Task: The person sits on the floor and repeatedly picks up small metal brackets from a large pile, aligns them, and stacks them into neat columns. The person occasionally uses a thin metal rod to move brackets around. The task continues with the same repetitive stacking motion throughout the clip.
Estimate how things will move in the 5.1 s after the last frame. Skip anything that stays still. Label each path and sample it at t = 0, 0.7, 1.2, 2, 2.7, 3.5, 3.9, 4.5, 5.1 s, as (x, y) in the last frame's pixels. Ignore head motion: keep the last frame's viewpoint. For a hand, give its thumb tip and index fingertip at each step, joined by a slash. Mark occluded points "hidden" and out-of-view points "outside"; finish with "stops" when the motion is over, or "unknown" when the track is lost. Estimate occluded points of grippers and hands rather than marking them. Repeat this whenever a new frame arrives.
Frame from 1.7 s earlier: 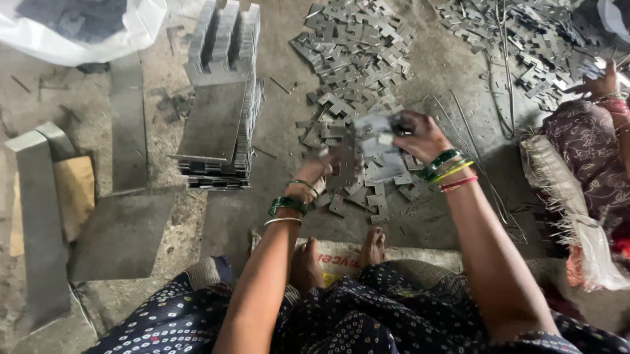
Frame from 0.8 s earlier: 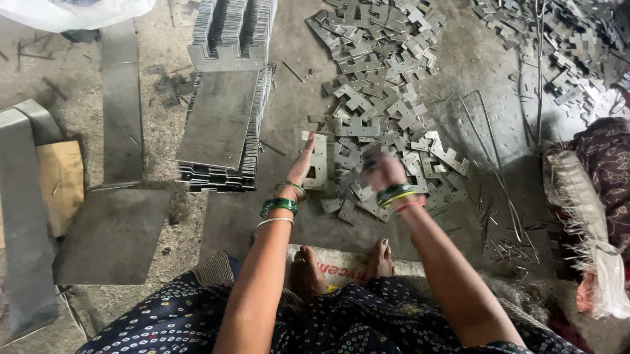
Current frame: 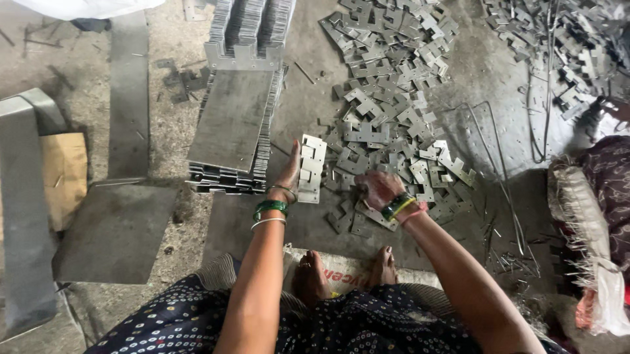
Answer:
stack of notched metal brackets: (311, 169) (323, 176) (325, 183) (314, 172) (318, 173) (321, 179) (312, 176) (324, 181) (322, 184)
small metal magnet block: (360, 186) (377, 172) (365, 194) (353, 160) hidden hidden (357, 156) (374, 201) (363, 187)
left hand: (296, 142)/(320, 154) (308, 151)/(311, 158) (304, 153)/(310, 158) (288, 147)/(315, 155) (294, 151)/(298, 158) (300, 151)/(302, 154) (287, 151)/(308, 161) (300, 152)/(303, 155) (298, 156)/(302, 157)
right hand: (369, 185)/(354, 182) (385, 178)/(378, 167) (375, 213)/(377, 199) (356, 168)/(354, 156) (372, 165)/(368, 153) (358, 172)/(370, 157) (346, 164)/(358, 149) (372, 200)/(378, 192) (359, 196)/(363, 174)

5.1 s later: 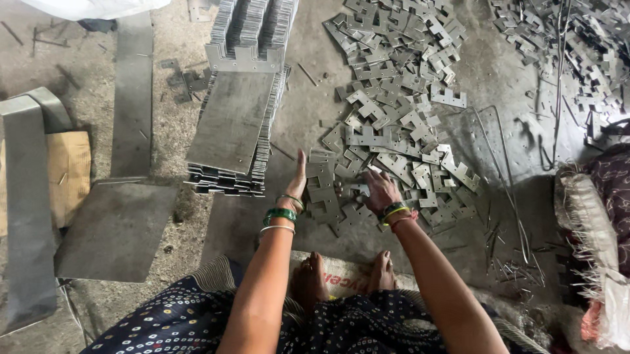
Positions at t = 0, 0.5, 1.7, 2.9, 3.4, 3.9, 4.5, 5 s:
stack of notched metal brackets: (322, 185) (317, 183) (313, 188) (327, 185) (342, 183) (353, 182) (363, 193) (361, 189)
small metal magnet block: (363, 189) hidden (355, 183) (377, 205) (395, 186) (407, 180) (422, 172) (424, 169)
left hand: (298, 156)/(303, 157) (296, 157)/(298, 156) (299, 158)/(312, 164) (310, 157)/(313, 155) (328, 159)/(335, 159) (350, 168)/(353, 172) (355, 177)/(362, 181) (359, 176)/(364, 180)
right hand: (359, 198)/(363, 176) (349, 196)/(354, 180) (356, 182)/(354, 170) (373, 210)/(387, 185) (399, 189)/(405, 170) (454, 182)/(457, 169) (419, 194)/(411, 177) (443, 174)/(454, 171)

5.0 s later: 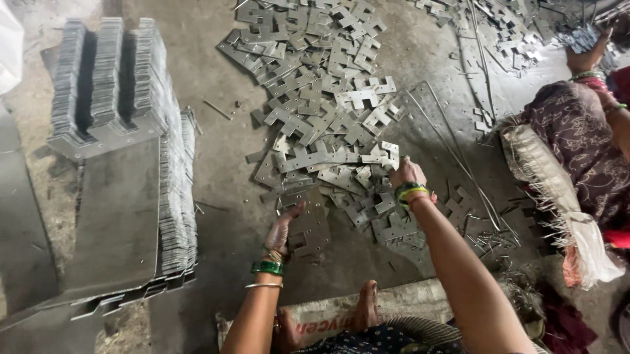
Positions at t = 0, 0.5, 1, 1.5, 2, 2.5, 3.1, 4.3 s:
small metal magnet block: (365, 177) (367, 171) (361, 174) (378, 194) (370, 201) (362, 208) (340, 202) (391, 223)
left hand: (297, 207)/(306, 206) (292, 203)/(307, 203) (298, 212)/(306, 210) (292, 209)/(304, 206) (287, 208)/(298, 197) (287, 208)/(297, 195) (286, 205)/(295, 197) (292, 202)/(301, 196)
right hand: (391, 169)/(401, 162) (378, 184)/(371, 171) (357, 168)/(372, 154) (368, 201)/(377, 193) (363, 219)/(365, 206) (357, 207)/(371, 197) (351, 224)/(355, 202) (397, 235)/(394, 219)

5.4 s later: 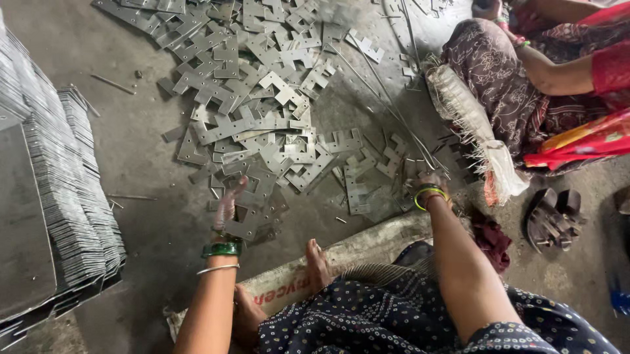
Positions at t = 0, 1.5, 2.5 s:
small metal magnet block: hidden (391, 157) (354, 180)
right hand: (415, 187)/(423, 186) (387, 153)/(399, 153) (348, 191)/(360, 173)

